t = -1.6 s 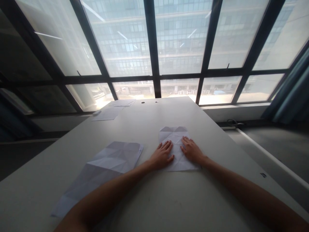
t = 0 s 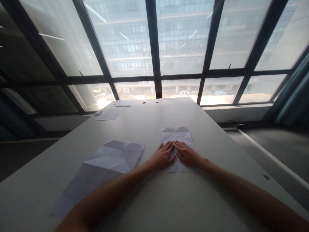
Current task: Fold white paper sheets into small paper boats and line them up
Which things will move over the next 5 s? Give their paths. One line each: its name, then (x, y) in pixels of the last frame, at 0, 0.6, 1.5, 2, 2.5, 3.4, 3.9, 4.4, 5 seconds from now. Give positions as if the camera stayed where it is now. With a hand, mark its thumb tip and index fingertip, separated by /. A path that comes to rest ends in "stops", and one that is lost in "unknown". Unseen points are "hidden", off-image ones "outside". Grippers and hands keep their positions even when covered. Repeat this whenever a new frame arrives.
creased white paper sheet: (177, 147) (178, 150) (178, 149) (177, 149) (177, 149) (177, 149) (177, 150) (176, 154) (178, 152)
right hand: (178, 153)/(173, 143) (184, 146)/(185, 138) (182, 147)/(182, 139) (180, 148)/(177, 140) (181, 148)/(180, 140) (180, 150)/(177, 141) (182, 147)/(182, 141) (177, 154)/(173, 144) (187, 141)/(186, 136)

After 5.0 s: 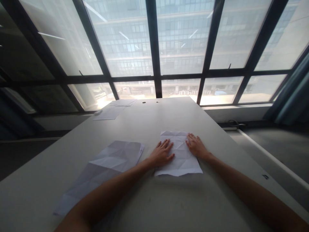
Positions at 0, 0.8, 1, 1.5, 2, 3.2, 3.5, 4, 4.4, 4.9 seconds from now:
right hand: (187, 141)/(186, 136) (178, 154)/(175, 142) (178, 153)/(175, 143) (181, 148)/(179, 148) (186, 139)/(187, 133) (184, 145)/(185, 131) (176, 151)/(172, 142) (179, 149)/(179, 140) (184, 145)/(182, 137) (177, 153)/(173, 143)

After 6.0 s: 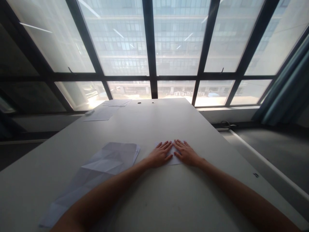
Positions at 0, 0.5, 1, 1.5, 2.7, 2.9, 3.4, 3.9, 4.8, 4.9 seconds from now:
creased white paper sheet: (173, 153) (176, 153) (173, 155) (174, 156) (178, 147) (177, 147) (171, 155) (174, 156) stops
left hand: (173, 155)/(174, 143) (172, 157)/(173, 145) (174, 159)/(176, 146) (173, 160)/(176, 147) (168, 152)/(170, 149) (168, 151)/(170, 145) (169, 151)/(171, 143) (174, 162)/(175, 145) unknown
right hand: (175, 152)/(173, 142) (182, 147)/(182, 139) (173, 154)/(170, 144) (173, 154)/(173, 144) (189, 139)/(191, 134) (188, 139)/(185, 134) (173, 156)/(169, 155) (176, 152)/(172, 144) (177, 150)/(174, 142) (177, 153)/(175, 143)

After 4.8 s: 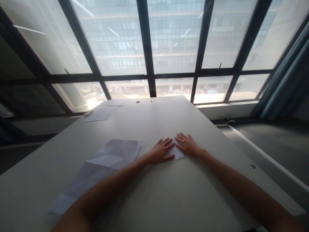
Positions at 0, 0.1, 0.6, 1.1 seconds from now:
right hand: (176, 145)/(174, 137) (176, 147)/(174, 138) (181, 156)/(176, 140) (177, 144)/(178, 136)

